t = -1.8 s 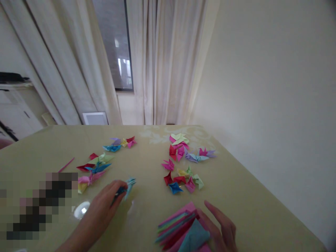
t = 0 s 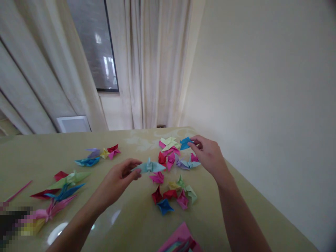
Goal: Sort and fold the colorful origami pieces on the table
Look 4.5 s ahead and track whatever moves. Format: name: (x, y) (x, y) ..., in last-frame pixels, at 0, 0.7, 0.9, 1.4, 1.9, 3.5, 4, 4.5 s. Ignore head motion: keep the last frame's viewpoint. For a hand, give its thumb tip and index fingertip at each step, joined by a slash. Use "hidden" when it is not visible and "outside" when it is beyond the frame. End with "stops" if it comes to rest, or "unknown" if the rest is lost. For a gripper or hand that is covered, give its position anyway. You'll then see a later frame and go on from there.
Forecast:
blue origami crane: (185, 143) (181, 149) stops
teal blue origami crane: (66, 193) (91, 179) (104, 178) (148, 173) (167, 159) (177, 156) stops
pale green origami crane: (72, 179) hidden hidden hidden (123, 164) (184, 170) stops
dark red origami boat: (46, 194) (46, 194) (46, 194) (46, 194) (46, 194) (83, 176) (146, 171) (159, 191)
pink origami crane: (51, 211) (51, 211) (51, 211) (51, 211) (51, 211) (51, 211) (51, 211) (85, 198)
left hand: (144, 172)/(144, 169) (87, 188)/(89, 178) (98, 183)/(102, 180) (149, 181)/(151, 178) (131, 163)/(129, 165) (82, 178)/(86, 177) (147, 176)/(153, 171) (85, 197)/(82, 194)
right hand: (189, 144)/(187, 142) (180, 149)/(178, 146) (177, 151)/(175, 148) (150, 180)/(145, 174) (174, 158)/(170, 155) (179, 145)/(177, 142) (153, 172)/(150, 174) (171, 179)/(167, 182)

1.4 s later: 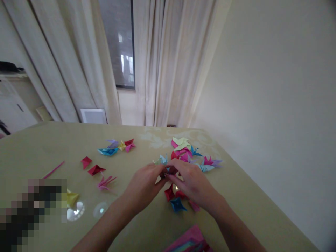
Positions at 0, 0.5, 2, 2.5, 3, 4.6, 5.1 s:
teal blue origami crane: (167, 170) (185, 159) (194, 158) (194, 158) (194, 158) hidden hidden
pale green origami crane: hidden (142, 159) (198, 172) stops
dark red origami boat: (96, 170) (96, 170) (104, 164) (165, 169) (175, 189) stops
yellow origami boat: (70, 199) (70, 199) (70, 199) (70, 199) hidden (98, 175) (138, 167)
left hand: (166, 178)/(167, 176) (151, 158)/(148, 160) (103, 166)/(106, 166) (168, 173)/(172, 169) (106, 183)/(103, 181) (103, 168)/(100, 165) (138, 172)/(140, 167)
right hand: (167, 178)/(163, 171) (191, 160)/(187, 156) (199, 148)/(195, 144) (173, 171)/(170, 172) (186, 180)/(182, 182) (189, 155)/(187, 154) (174, 169)/(172, 161)

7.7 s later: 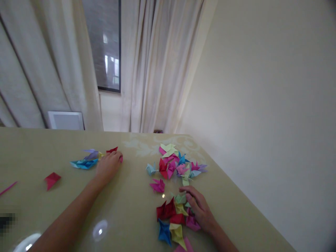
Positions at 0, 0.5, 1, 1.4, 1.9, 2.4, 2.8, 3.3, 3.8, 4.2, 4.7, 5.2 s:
magenta origami boat: (121, 158) (161, 169) (173, 188) (164, 202) stops
red origami boat: (112, 150) (112, 150) (114, 150) (134, 160) (169, 175) (179, 187) (173, 209) stops
pale yellow origami boat: (100, 155) (100, 155) (100, 155) (100, 155) (100, 155) (128, 153) (154, 150) (171, 178) (180, 203) stops
blue origami boat: (86, 164) (86, 164) (86, 164) (86, 164) (86, 164) (86, 164) (86, 164) (86, 164) (129, 172) (167, 179) (181, 177) (181, 233)
lavender origami crane: (92, 154) (92, 154) (92, 154) (92, 154) (92, 154) (92, 154) (92, 154) (92, 154) (92, 154) (92, 154) (105, 154) (120, 153)
left hand: (121, 157)/(123, 159) (167, 166)/(162, 164) (111, 157)/(115, 151) (132, 158)/(131, 159) (158, 163)/(160, 161) (107, 163)/(109, 165) (151, 158)/(150, 156) (152, 161)/(153, 156) (98, 165)/(101, 166) (164, 175)/(163, 176) (109, 150)/(110, 143) (126, 154)/(125, 153)
right hand: (188, 194)/(181, 191) (163, 170)/(159, 172) (175, 180)/(176, 187) (179, 176)/(177, 177) (179, 174)/(175, 177) (184, 179)/(186, 186) (183, 167)/(177, 163) (180, 170)/(179, 174) (187, 177)/(191, 186) (169, 183)/(167, 169) (183, 175)/(178, 174) (188, 173)/(185, 176)

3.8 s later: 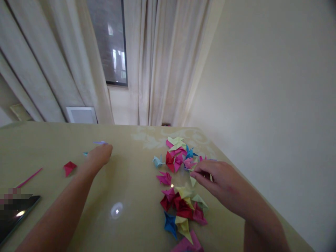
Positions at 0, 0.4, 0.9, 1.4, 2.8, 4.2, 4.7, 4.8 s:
blue origami boat: (136, 164) (173, 173) (188, 172) (185, 226) stops
lavender origami crane: (101, 143) (101, 143) (114, 145) (126, 146) (176, 166) stops
light aqua origami crane: hidden (88, 154) (88, 154) (88, 154) hidden (178, 172) (181, 184) (181, 183)
red folded origami piece: (70, 168) (70, 168) (70, 168) (70, 168) (70, 168) hidden (110, 174) (120, 173)
left hand: (108, 157)/(110, 157) (168, 169)/(167, 171) (117, 143)/(117, 136) (132, 147)/(131, 146) (105, 155)/(107, 153) (97, 165)/(91, 158) (115, 174)/(113, 170) (126, 173)/(123, 167)
right hand: (193, 173)/(197, 182) (173, 178)/(171, 164) (189, 170)/(184, 169) (194, 168)/(191, 172) (191, 151)/(190, 144) (185, 177)/(183, 179) (190, 189)/(187, 190) (192, 188)/(189, 191)

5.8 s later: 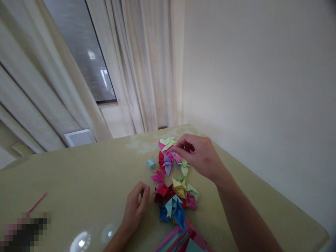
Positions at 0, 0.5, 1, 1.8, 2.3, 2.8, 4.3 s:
stack of colored origami paper: (183, 239) (183, 239) (185, 251) outside outside outside (157, 226)
left hand: (149, 186)/(147, 198) (147, 189)/(136, 206) outside/(167, 233) outside/(175, 231) outside outside (158, 243)/(163, 220)
right hand: (170, 147)/(176, 151) (181, 175)/(208, 200) outside/(190, 220) outside/(194, 219) outside/(190, 227) outside/(196, 220) (157, 224)/(156, 194)

